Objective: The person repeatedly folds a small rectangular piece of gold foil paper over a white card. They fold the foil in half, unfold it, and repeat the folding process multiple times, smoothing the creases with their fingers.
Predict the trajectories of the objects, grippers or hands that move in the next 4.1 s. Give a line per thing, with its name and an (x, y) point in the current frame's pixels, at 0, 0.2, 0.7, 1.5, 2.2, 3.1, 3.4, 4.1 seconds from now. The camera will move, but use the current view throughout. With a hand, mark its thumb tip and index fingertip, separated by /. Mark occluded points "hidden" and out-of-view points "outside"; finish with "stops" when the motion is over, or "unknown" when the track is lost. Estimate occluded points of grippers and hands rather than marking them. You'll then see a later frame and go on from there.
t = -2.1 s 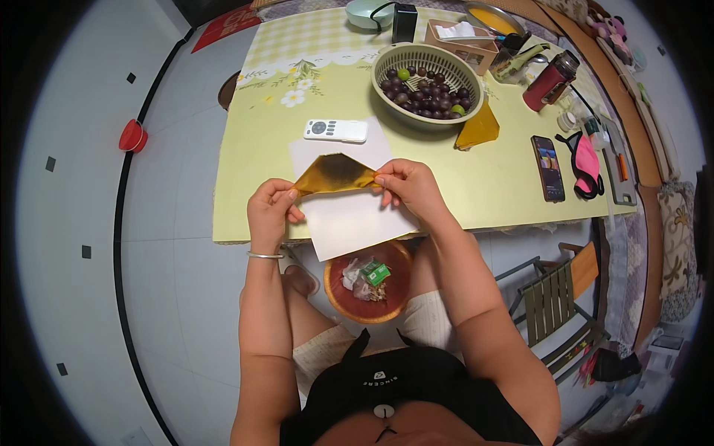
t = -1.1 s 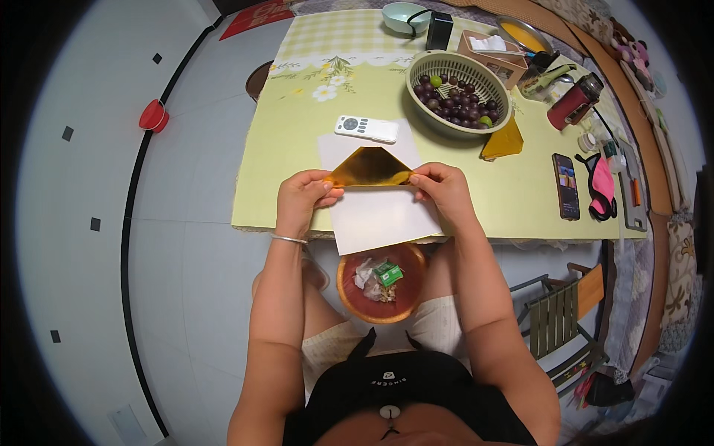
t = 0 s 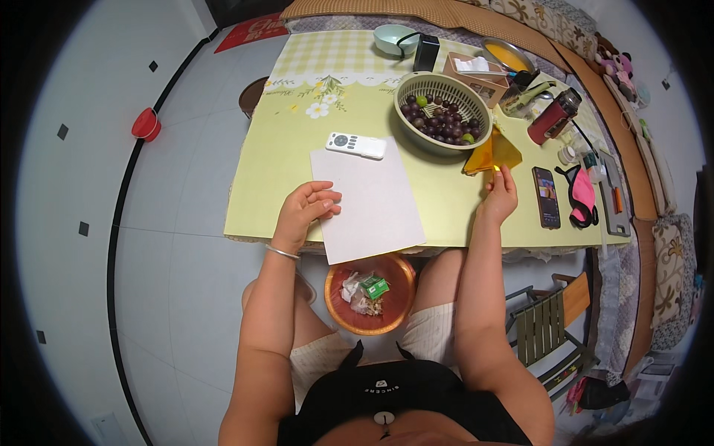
gold foil sheet with white backing: (367, 201) (367, 201) (367, 201) (361, 205) (366, 199) (359, 186) (359, 187) (365, 187)
left hand: (329, 200)/(330, 185) (327, 201)/(329, 187) (331, 219)/(327, 202) (347, 254)/(348, 248) (341, 216)/(332, 205) (324, 207)/(323, 197) (335, 206)/(342, 190) (356, 261)/(343, 208)
right hand: (498, 170)/(502, 164) (484, 166)/(487, 160) (476, 166)/(478, 157) (410, 218)/(406, 206) (406, 194)/(408, 195) (401, 183)/(401, 178) (400, 185)/(400, 182) (372, 239)/(385, 192)

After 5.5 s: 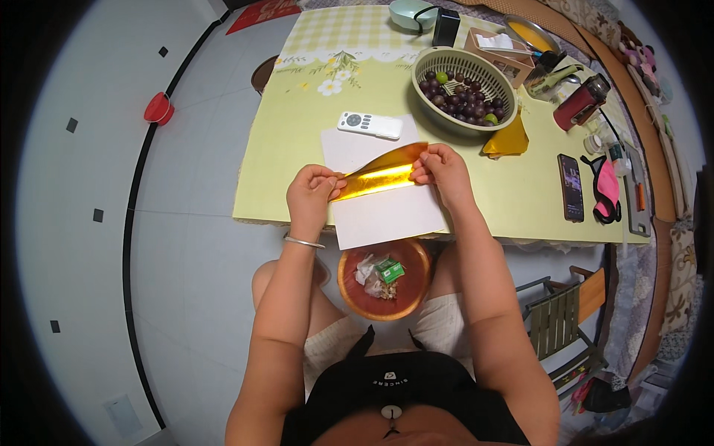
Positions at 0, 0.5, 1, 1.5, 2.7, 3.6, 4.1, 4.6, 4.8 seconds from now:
gold foil sheet with white backing: (378, 174) (378, 178) (380, 182) (381, 182) (377, 182) (372, 185) (370, 182) (375, 154) (359, 187)
left hand: (331, 174)/(333, 175) (333, 182)/(329, 189) (336, 194)/(327, 198) (351, 196)/(373, 182) (374, 221)/(341, 189) (347, 196)/(345, 192) (350, 189)/(349, 184) (359, 165)/(365, 160) (335, 171)/(342, 163)
right hand: (422, 153)/(418, 152) (424, 161)/(425, 166) (425, 176)/(431, 181) (415, 175)/(412, 157) (409, 206)/(418, 167) (395, 191)/(391, 178) (393, 184)/(391, 175) (411, 160)/(436, 115) (410, 170)/(434, 115)

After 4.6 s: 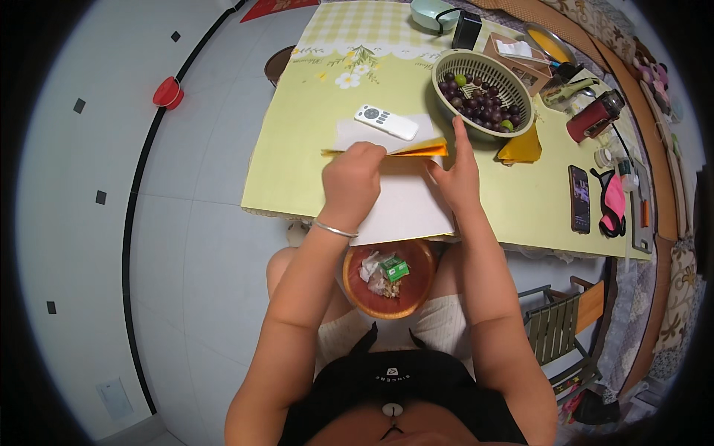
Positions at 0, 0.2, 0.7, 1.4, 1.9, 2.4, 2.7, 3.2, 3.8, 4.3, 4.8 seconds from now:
gold foil sheet with white backing: (393, 152) (376, 183) (361, 205) (390, 186) (395, 194) (396, 186) (398, 184) (391, 179) stops
left hand: (375, 161)/(382, 157) (352, 166)/(360, 159) (349, 208)/(363, 210) (407, 245)/(412, 211) (388, 237)/(390, 228) (380, 210)/(376, 208) (363, 187)/(358, 186) (410, 230)/(397, 182) (411, 224)/(394, 172) (413, 227)/(407, 178) (406, 224)/(401, 174)
right hand: (426, 160)/(455, 117) (425, 170)/(453, 117) (411, 215)/(422, 147) (438, 192)/(434, 184) (433, 223)/(432, 196) (431, 202)/(433, 200) (426, 173)/(434, 171) (417, 162)/(427, 162) (428, 157)/(435, 158) (429, 158)/(436, 154) (378, 223)/(391, 169)

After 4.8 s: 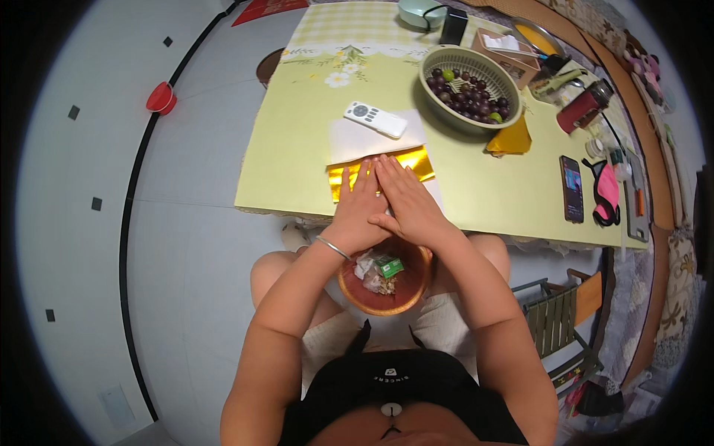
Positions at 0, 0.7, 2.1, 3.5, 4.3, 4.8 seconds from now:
gold foil sheet with white backing: (380, 172) (379, 172) (375, 189) (381, 183) (381, 184) (378, 189)
left hand: (398, 219)/(391, 170) (372, 225)/(347, 171) (392, 225)/(388, 203) (390, 205)/(382, 208) (389, 203)/(381, 206) (338, 207)/(350, 198)
right hand: (369, 218)/(380, 164) (394, 200)/(416, 154) (411, 226)/(405, 207) (418, 202)/(420, 185) (394, 251)/(397, 193) (402, 260)/(380, 216)

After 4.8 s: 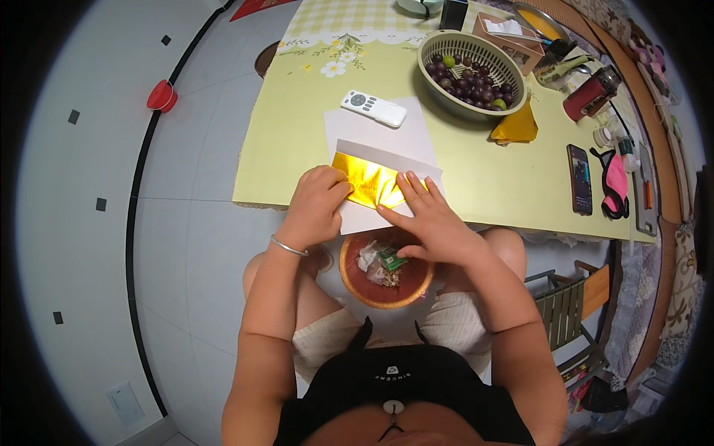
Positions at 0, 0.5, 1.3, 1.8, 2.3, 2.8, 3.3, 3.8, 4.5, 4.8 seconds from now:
gold foil sheet with white backing: (377, 181) (376, 189) (373, 190) (372, 189) (364, 200) (363, 200) (372, 192) stops
left hand: (336, 200)/(347, 191) (343, 213)/(344, 209) (351, 195)/(347, 165) (354, 197)/(348, 164) (339, 210)/(351, 191) (342, 220)/(344, 214) (351, 194)/(346, 192) (354, 190)/(348, 190) (349, 207)/(351, 194) (353, 227)/(357, 200)
right hand: (403, 253)/(380, 208) (405, 229)/(398, 206) (380, 212)/(391, 211) (376, 206)/(366, 187) (378, 206)/(373, 189) (364, 222)/(370, 190) (372, 214)/(381, 207) (376, 205)/(367, 188) (375, 205)/(368, 188) (372, 211)/(367, 188)

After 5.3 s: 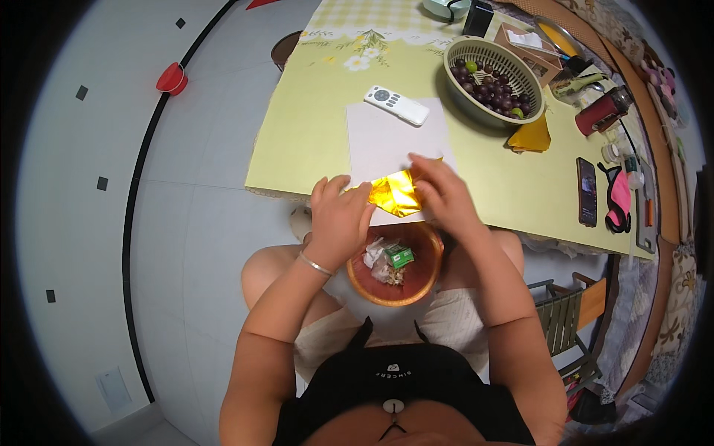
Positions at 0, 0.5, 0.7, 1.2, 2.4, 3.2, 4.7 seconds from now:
gold foil sheet with white backing: (394, 192) (398, 190) (402, 194) (406, 191) (401, 191) (402, 199) (411, 156)
left hand: (369, 208)/(372, 185) (372, 189)/(372, 161) (380, 194)/(384, 175) (378, 205)/(388, 174) (389, 246)/(395, 191) (373, 207)/(380, 191) (363, 173)/(364, 161)
right hand: (416, 188)/(411, 158) (422, 173)/(406, 136) (416, 183)/(400, 161) (439, 171)/(432, 159) (412, 201)/(416, 158) (428, 204)/(422, 174) (458, 164)/(456, 158)

